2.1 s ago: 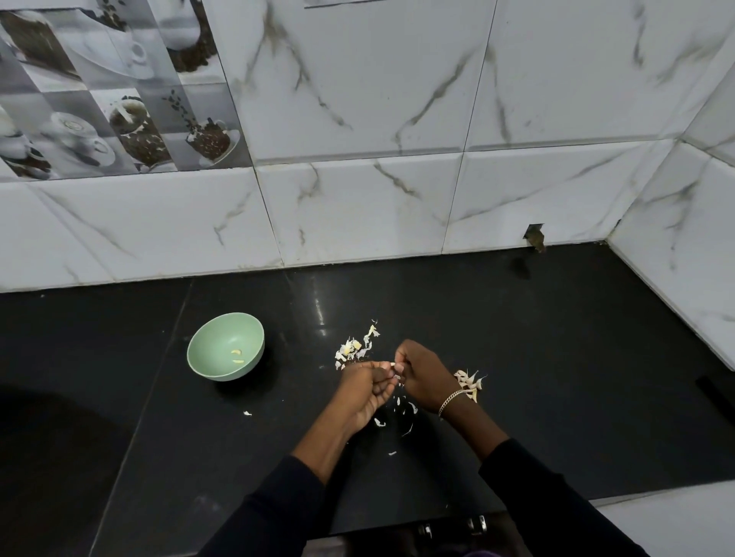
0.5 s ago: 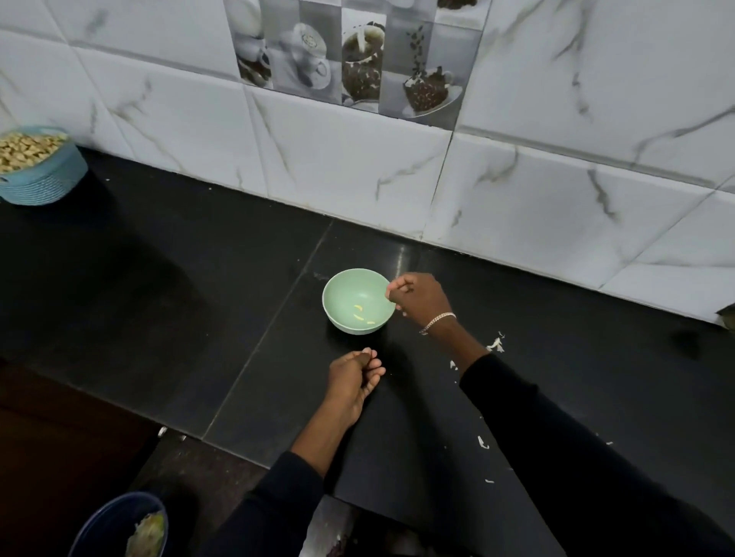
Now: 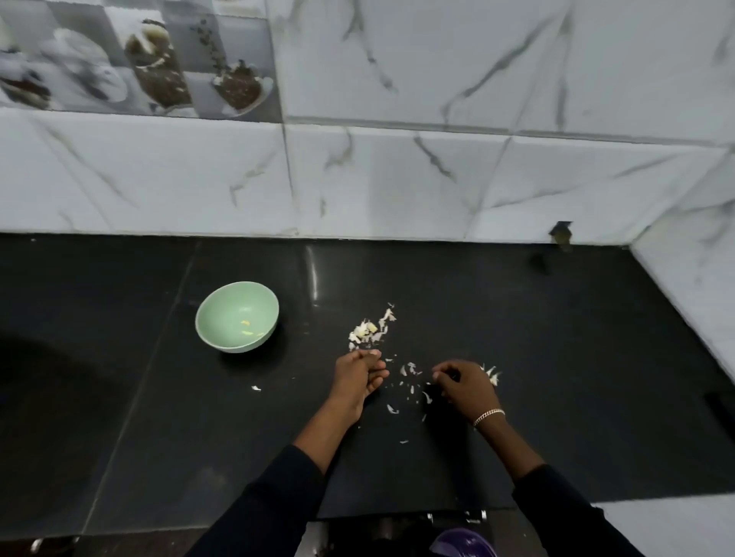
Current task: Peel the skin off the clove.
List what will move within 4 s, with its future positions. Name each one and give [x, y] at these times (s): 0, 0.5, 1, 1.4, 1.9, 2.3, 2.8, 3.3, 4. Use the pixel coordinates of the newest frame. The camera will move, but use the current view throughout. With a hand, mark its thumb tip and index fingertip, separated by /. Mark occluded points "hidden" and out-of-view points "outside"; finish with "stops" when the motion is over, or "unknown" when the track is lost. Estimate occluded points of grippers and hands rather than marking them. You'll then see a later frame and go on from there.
pale garlic clove: hidden [449, 375] [420, 363] [414, 359] [412, 363] [411, 366] [414, 360] [410, 350] [415, 354]
left hand: [377, 356]/[381, 356] [414, 368]/[419, 369] [418, 368]/[419, 364] [410, 359]/[414, 358] [406, 364]/[412, 369] [400, 370]/[404, 382] [409, 364]/[416, 368] [406, 360]/[414, 363] [408, 359]/[418, 369]
right hand: [437, 377]/[433, 378] [451, 373]/[447, 375] [422, 362]/[423, 362] [416, 363]/[414, 368] [416, 365]/[420, 375] [415, 368]/[420, 380] [422, 361]/[420, 372] [427, 369]/[425, 384] [424, 354]/[419, 360]

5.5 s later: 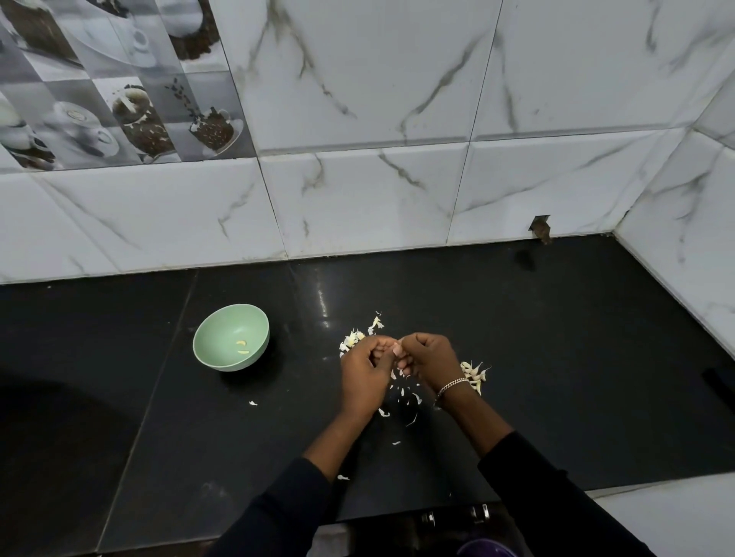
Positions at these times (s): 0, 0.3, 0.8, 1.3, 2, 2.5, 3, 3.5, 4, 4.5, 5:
pale garlic clove: [395, 348] [391, 346] [393, 351] [394, 350] [395, 349] [395, 346] [396, 346] [386, 345] [385, 359] [384, 362] [376, 358]
left hand: [394, 347]/[398, 348] [384, 340]/[393, 347] [389, 351]/[393, 350] [394, 356]/[393, 353] [392, 348]/[396, 352] [392, 345]/[397, 348] [392, 348]/[402, 347] [383, 348]/[391, 342] [386, 363]/[388, 359] [384, 367]/[388, 363] [374, 360]/[373, 362]
right hand: [400, 348]/[397, 355] [404, 349]/[402, 357] [398, 352]/[399, 352] [393, 352]/[397, 357] [397, 351]/[401, 360] [397, 350]/[404, 357] [399, 349]/[403, 354] [407, 353]/[420, 368] [387, 362]/[383, 355] [385, 365]/[383, 358] [370, 357]/[373, 356]

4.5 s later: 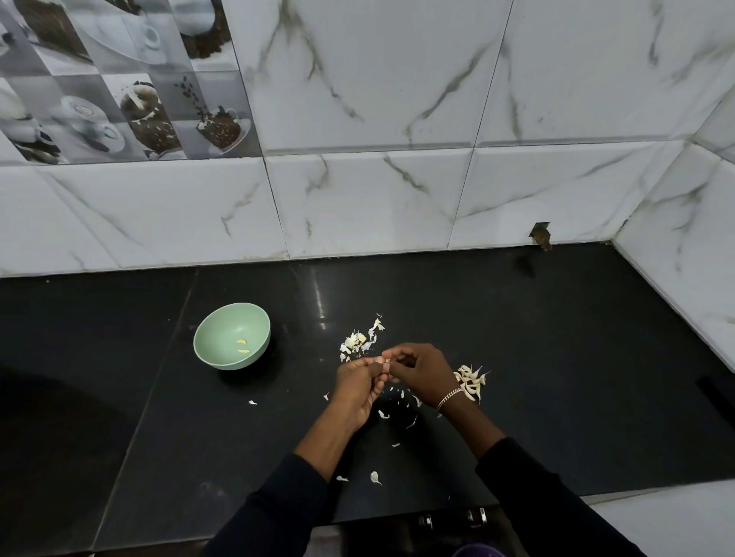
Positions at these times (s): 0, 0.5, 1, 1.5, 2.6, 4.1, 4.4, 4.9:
pale garlic clove: [385, 364] [377, 359] [388, 354] [387, 354] [347, 326] [240, 346] stops
left hand: [386, 369]/[389, 365] [376, 362]/[375, 364] [385, 359]/[386, 356] [381, 357]/[383, 359] [375, 393]/[380, 375] [324, 366]/[327, 361] [415, 379]/[416, 375] [422, 385]/[426, 381]
right hand: [386, 367]/[384, 359] [371, 359]/[374, 358] [392, 355]/[388, 352] [411, 348]/[406, 360] [346, 332]/[344, 321] [417, 349]/[406, 349] [475, 385]/[462, 383] [461, 392]/[466, 401]

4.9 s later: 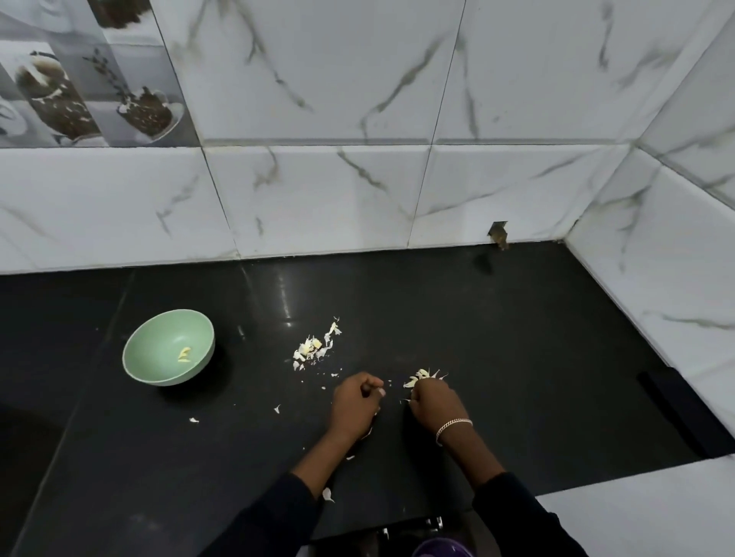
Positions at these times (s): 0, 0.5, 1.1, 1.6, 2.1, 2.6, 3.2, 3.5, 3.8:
slender garlic clove: [415, 390] [368, 372] [338, 368] [348, 371] [346, 366] [346, 369] [347, 357] [337, 349] [332, 347]
left hand: [378, 392]/[382, 389] [362, 378]/[364, 371] [334, 373]/[336, 367] [340, 376]/[344, 373] [340, 372]/[340, 366] [337, 371]/[342, 368] [341, 365]/[342, 360] [334, 361]/[335, 355] [331, 355]/[330, 351]
right hand: [417, 398]/[422, 408] [370, 372]/[367, 363] [342, 370]/[342, 367] [358, 371]/[356, 383] [359, 366]/[353, 377] [352, 371]/[352, 377] [358, 358]/[353, 367] [351, 366]/[348, 375] [358, 358]/[358, 378]

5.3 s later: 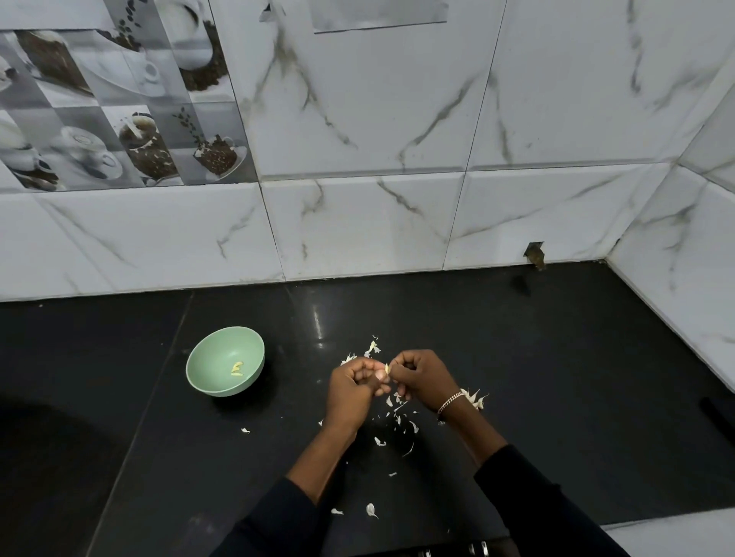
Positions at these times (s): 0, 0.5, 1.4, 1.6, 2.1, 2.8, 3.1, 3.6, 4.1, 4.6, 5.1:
slender garlic clove: [387, 370] [388, 367] [382, 371] [382, 373] [384, 373] [383, 377] [380, 377] [380, 380] [381, 379] [383, 386] [384, 386]
right hand: [393, 372]/[392, 378] [388, 367]/[389, 375] [396, 379]/[397, 379] [390, 372]/[386, 377] [389, 377]/[389, 385] [383, 384]/[393, 390] [381, 385]/[389, 390] [380, 391]/[393, 394] [385, 388]/[386, 390] [389, 388]/[389, 388] [386, 392]/[395, 392]

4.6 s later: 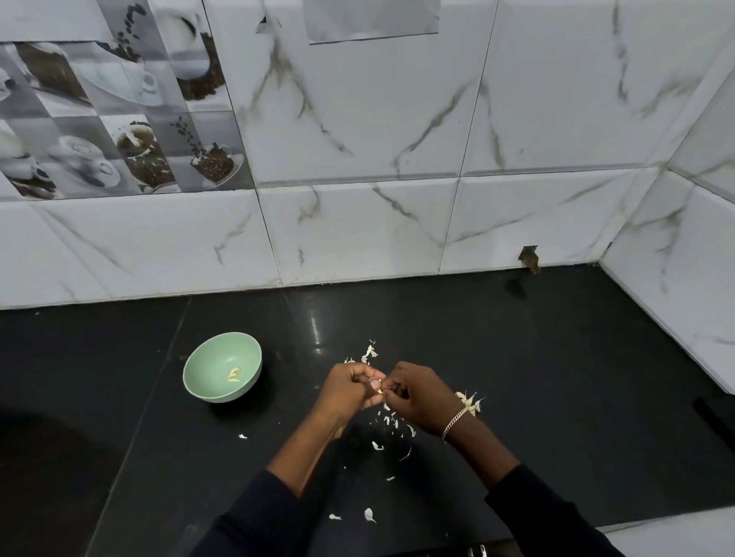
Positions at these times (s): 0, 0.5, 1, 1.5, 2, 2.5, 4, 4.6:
slender garlic clove: [380, 389] [380, 390] [384, 385] [387, 375] [384, 374] [382, 371] [389, 367] [389, 371]
left hand: [377, 386]/[383, 383] [373, 388]/[381, 387] [380, 384]/[389, 380] [384, 383]/[390, 371] [380, 382]/[384, 367] [381, 378]/[383, 365] [385, 369]/[393, 362] [386, 376]/[392, 364]
right hand: [385, 392]/[386, 391] [383, 396]/[392, 395] [390, 392]/[394, 394] [391, 377]/[394, 381] [415, 362]/[415, 380] [386, 379]/[387, 386] [390, 379]/[398, 386] [398, 366]/[404, 370]

